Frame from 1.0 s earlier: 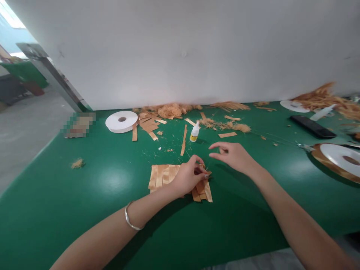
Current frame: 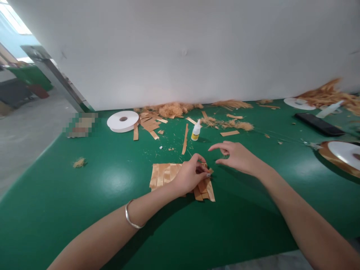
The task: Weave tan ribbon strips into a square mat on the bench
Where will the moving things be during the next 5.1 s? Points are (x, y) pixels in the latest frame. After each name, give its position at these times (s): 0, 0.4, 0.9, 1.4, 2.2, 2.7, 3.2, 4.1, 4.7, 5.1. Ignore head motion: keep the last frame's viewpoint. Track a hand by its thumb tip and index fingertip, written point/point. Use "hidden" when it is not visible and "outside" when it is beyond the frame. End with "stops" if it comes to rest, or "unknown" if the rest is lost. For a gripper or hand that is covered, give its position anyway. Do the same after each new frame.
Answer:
left hand: (210, 174)/(204, 165) (210, 174)/(204, 165) (210, 174)/(205, 166) (207, 202)/(210, 177) (206, 202)/(211, 179) (206, 201)/(210, 176) (207, 202)/(211, 183) (207, 202)/(211, 183) (207, 203)/(206, 169) (206, 202)/(211, 184)
right hand: (215, 161)/(209, 152) (212, 148)/(207, 149) (225, 139)/(214, 145) (229, 143)/(216, 150) (209, 161)/(209, 165) (207, 163)/(203, 162) (214, 163)/(202, 162) (225, 137)/(206, 141) (217, 140)/(210, 154) (215, 145)/(211, 158)

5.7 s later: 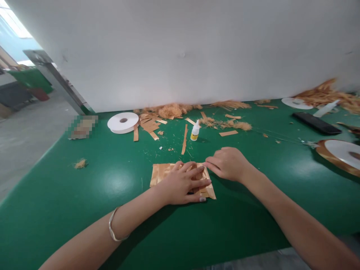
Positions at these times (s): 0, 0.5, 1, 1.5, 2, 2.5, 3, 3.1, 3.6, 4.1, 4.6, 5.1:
wisp of thin tan thread: hidden hidden hidden hidden hidden hidden (216, 173) (216, 173) (219, 172) (215, 170) (211, 156) (212, 171)
left hand: (206, 201)/(211, 183) (207, 201)/(210, 183) (206, 202)/(208, 175) (207, 202)/(209, 175) (207, 202)/(210, 177) (207, 201)/(213, 181) stops
right hand: (205, 162)/(211, 167) (201, 169)/(219, 180) (204, 178)/(224, 188) (222, 164)/(206, 154) (209, 154)/(195, 147) (214, 155)/(194, 150) (215, 157)/(198, 146) (216, 157)/(199, 145) (209, 157)/(203, 139) (228, 146)/(193, 156) (212, 164)/(198, 147) (212, 175)/(196, 155)

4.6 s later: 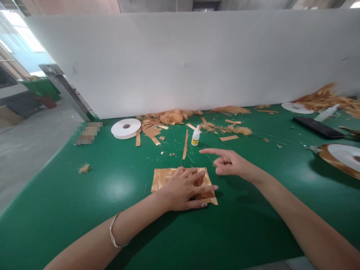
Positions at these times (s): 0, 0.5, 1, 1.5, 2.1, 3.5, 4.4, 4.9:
wisp of thin tan thread: (211, 160) (214, 176) (210, 176) (211, 178) (221, 173) (213, 173) hidden hidden
left hand: (208, 207)/(217, 188) (208, 207)/(216, 187) (209, 207)/(208, 174) (209, 207)/(208, 174) (209, 206)/(211, 179) (207, 205)/(216, 189) (207, 207)/(217, 190) (208, 207)/(219, 190)
right hand: (212, 168)/(198, 152) (213, 180)/(198, 160) (207, 173)/(198, 162) (207, 170)/(199, 161) (214, 171)/(204, 165) (213, 172)/(194, 155) (204, 177)/(194, 168) (205, 168)/(200, 169)

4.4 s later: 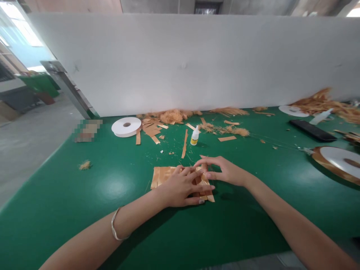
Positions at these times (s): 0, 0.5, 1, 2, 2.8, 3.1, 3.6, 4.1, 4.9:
left hand: (205, 204)/(214, 188) (205, 204)/(216, 188) (206, 204)/(207, 178) (204, 203)/(214, 187) (205, 203)/(213, 189) (205, 203)/(214, 189) (205, 203)/(215, 192) stops
right hand: (202, 176)/(193, 167) (203, 167)/(198, 168) (223, 158)/(208, 181) (216, 177)/(194, 175) (215, 153)/(195, 168) (211, 166)/(195, 168) (213, 186)/(197, 172) (202, 177)/(192, 172) (238, 164)/(219, 157)

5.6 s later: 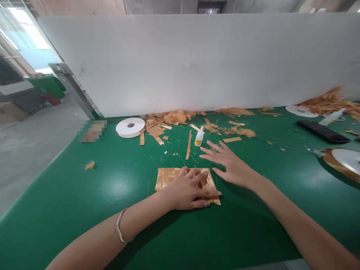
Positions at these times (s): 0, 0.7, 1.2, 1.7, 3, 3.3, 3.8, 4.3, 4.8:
wisp of thin tan thread: (217, 178) (221, 178) hidden hidden hidden (217, 184) (216, 174) (217, 180) (225, 171)
right hand: (214, 166)/(198, 157) (230, 151)/(204, 157) (206, 170)/(205, 166) (212, 184)/(207, 183) (219, 163)/(212, 176) (224, 183)/(213, 174) (221, 159)/(219, 154) (208, 166)/(204, 175) (233, 175)/(223, 169)

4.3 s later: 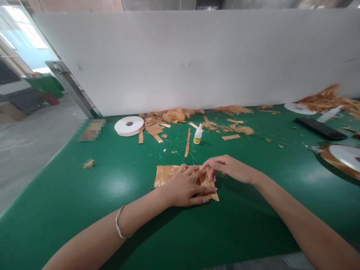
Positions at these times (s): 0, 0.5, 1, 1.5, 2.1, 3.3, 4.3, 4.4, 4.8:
wisp of thin tan thread: (215, 176) (223, 167) (214, 178) (213, 174) hidden hidden hidden hidden hidden
right hand: (206, 162)/(202, 172) (230, 171)/(221, 166) (211, 159)/(209, 160) (206, 159)/(201, 167) (202, 167)/(199, 176) (206, 159)/(199, 161) (209, 156)/(205, 154) (206, 159)/(200, 156) (201, 167)/(199, 169)

